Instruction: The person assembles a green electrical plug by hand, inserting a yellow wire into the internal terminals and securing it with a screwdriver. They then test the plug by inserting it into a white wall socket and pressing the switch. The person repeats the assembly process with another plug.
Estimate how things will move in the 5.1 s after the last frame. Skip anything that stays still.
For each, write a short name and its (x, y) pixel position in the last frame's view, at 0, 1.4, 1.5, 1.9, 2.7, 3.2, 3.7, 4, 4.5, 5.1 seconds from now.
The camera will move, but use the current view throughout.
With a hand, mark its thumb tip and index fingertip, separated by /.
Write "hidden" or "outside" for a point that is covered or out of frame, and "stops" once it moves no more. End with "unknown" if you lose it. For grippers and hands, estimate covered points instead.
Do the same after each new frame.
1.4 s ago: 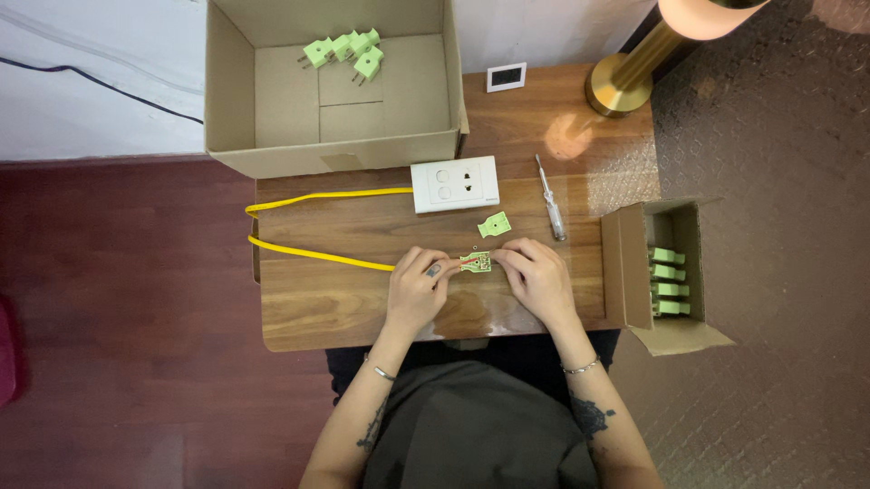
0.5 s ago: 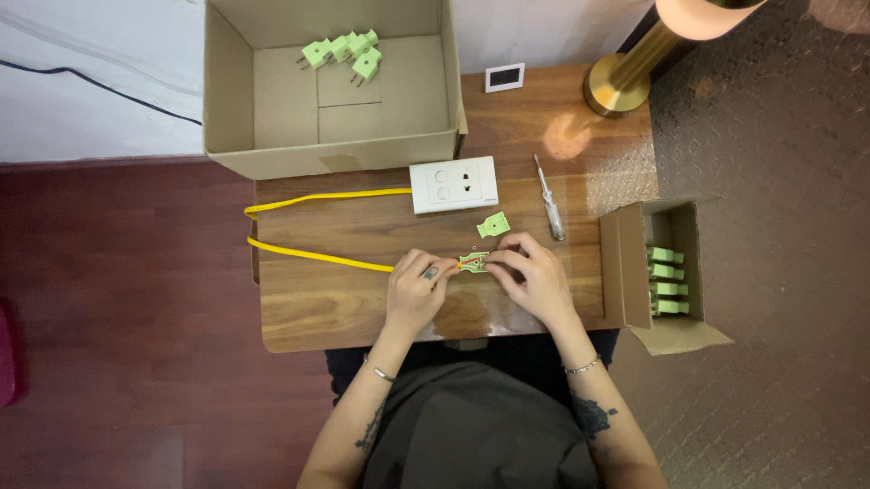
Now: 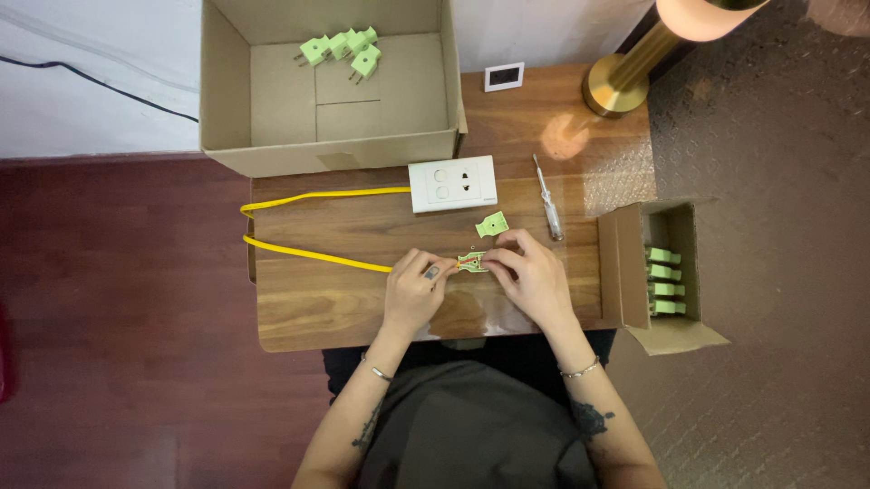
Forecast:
green plug cover: (492, 224) (502, 226) (507, 226) (505, 226) (507, 233) (478, 265) (475, 266) (475, 267) (474, 272) (483, 265)
left hand: (455, 264)/(454, 266) (456, 264)/(454, 266) (456, 264)/(454, 266) (455, 264)/(453, 266) (455, 265)/(455, 266) (456, 269)/(454, 269) (455, 267)/(455, 270) (455, 268)/(455, 270) (475, 279)/(474, 262) (476, 274)/(474, 276)
right hand: (487, 264)/(487, 261) (509, 236)/(500, 226) (516, 232)/(508, 225) (510, 226)/(507, 216) (505, 247)/(512, 225) (479, 278)/(480, 255) (477, 278)/(478, 258) (477, 279)/(477, 259) (478, 284)/(479, 269) (490, 275)/(492, 272)

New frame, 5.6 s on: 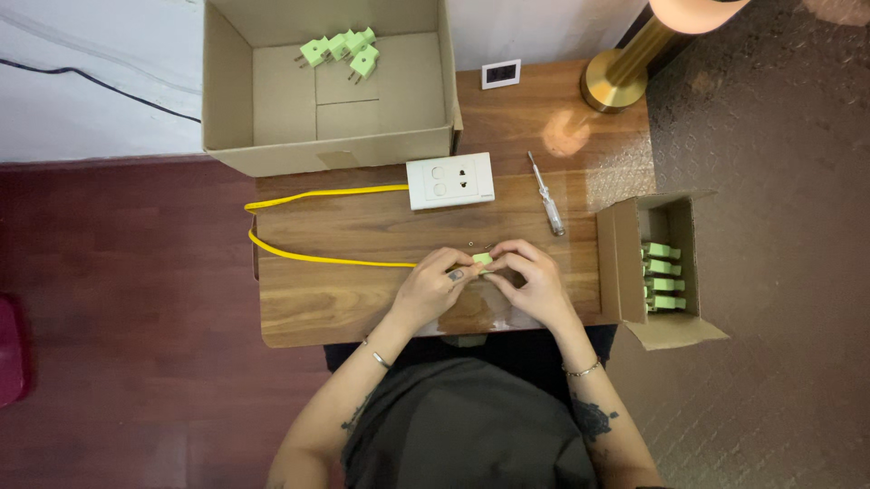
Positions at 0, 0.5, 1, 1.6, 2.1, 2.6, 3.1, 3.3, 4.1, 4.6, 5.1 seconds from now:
green plug body with prongs: (481, 262) (483, 264) (477, 266) (477, 265) (484, 264) (482, 266) (480, 273) (481, 272) (475, 236) stops
green plug cover: (481, 258) (483, 263) (477, 265) (477, 264) (484, 263) (482, 263) (477, 269) (481, 271) (473, 238) stops
left hand: (475, 272)/(475, 275) (477, 277)/(476, 276) (468, 249)/(470, 246) (464, 251)/(459, 246) (474, 271)/(472, 265) (471, 278)/(470, 268) (464, 280)/(472, 277) (467, 279)/(473, 276) (470, 254)/(469, 243) stops
right hand: (487, 275)/(490, 271) (481, 272)/(482, 257) (480, 272)/(482, 259) (480, 272)/(481, 258) (482, 273)/(483, 257) (480, 272)/(482, 259) (479, 281)/(482, 265) (479, 283)/(479, 260) (488, 250)/(486, 246) (491, 233)/(487, 236) (481, 239)/(479, 242)

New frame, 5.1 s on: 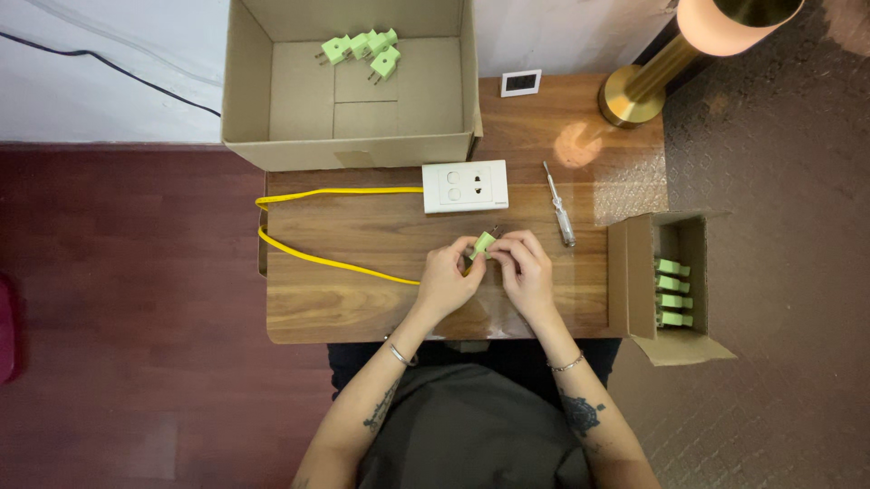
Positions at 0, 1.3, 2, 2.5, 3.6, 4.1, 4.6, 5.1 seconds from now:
clear-handled screwdriver: (560, 208) (560, 208) (560, 208) (560, 208) (559, 207) (557, 248) (528, 273) (524, 269)
right hand: (493, 248)/(491, 250) (490, 249)/(487, 253) (492, 249)/(488, 252) (492, 249)/(489, 251) (555, 223)/(572, 222) (557, 259)/(563, 250) (530, 286)/(530, 277) (528, 283)/(529, 275)

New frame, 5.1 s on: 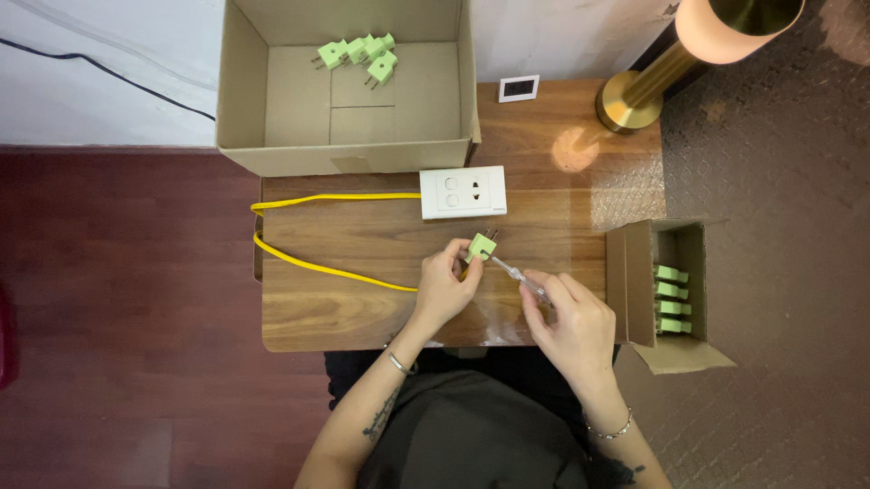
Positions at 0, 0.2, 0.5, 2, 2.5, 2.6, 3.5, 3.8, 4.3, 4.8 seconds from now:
right hand: (526, 292)/(527, 284) (525, 292)/(525, 284) (519, 291)/(524, 285) (513, 285)/(522, 286) (521, 285)/(526, 272) (523, 281)/(528, 270) (521, 281)/(523, 275) (513, 281)/(525, 274) (521, 286)/(522, 276) (520, 274)/(531, 276)

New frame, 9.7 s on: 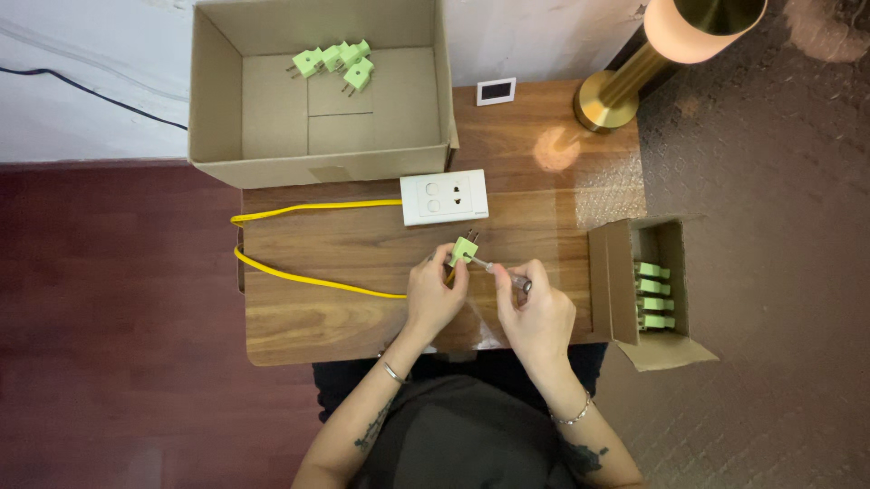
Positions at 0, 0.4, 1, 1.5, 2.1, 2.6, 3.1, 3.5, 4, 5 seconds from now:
green plug body with prongs: (465, 249) (463, 250) (464, 249) (465, 250) (476, 244) (474, 201) (466, 185) (464, 191) stops
green plug cover: (464, 249) (463, 250) (463, 249) (465, 250) (475, 244) (474, 201) (466, 184) (464, 190) stops
clear-handled screwdriver: (500, 272) (504, 273) (544, 224) (535, 216) stops
yellow cable: (313, 281) (314, 283) (312, 281) (314, 281) (315, 278) (324, 243) (322, 221) stops
left hand: (461, 265)/(460, 252) (461, 267)/(459, 253) (461, 266)/(460, 253) (463, 266)/(462, 254) (469, 264)/(461, 260) (455, 264)/(465, 254) (440, 214)/(414, 183) (442, 213)/(421, 184) (443, 213)/(427, 186) (443, 208)/(431, 191)
right hand: (499, 273)/(512, 282) (503, 272)/(517, 282) (544, 236)/(556, 234) (530, 228)/(548, 224) (477, 269)/(463, 251) (471, 206)/(467, 194) (460, 193)/(463, 179) (451, 201)/(461, 181) stops

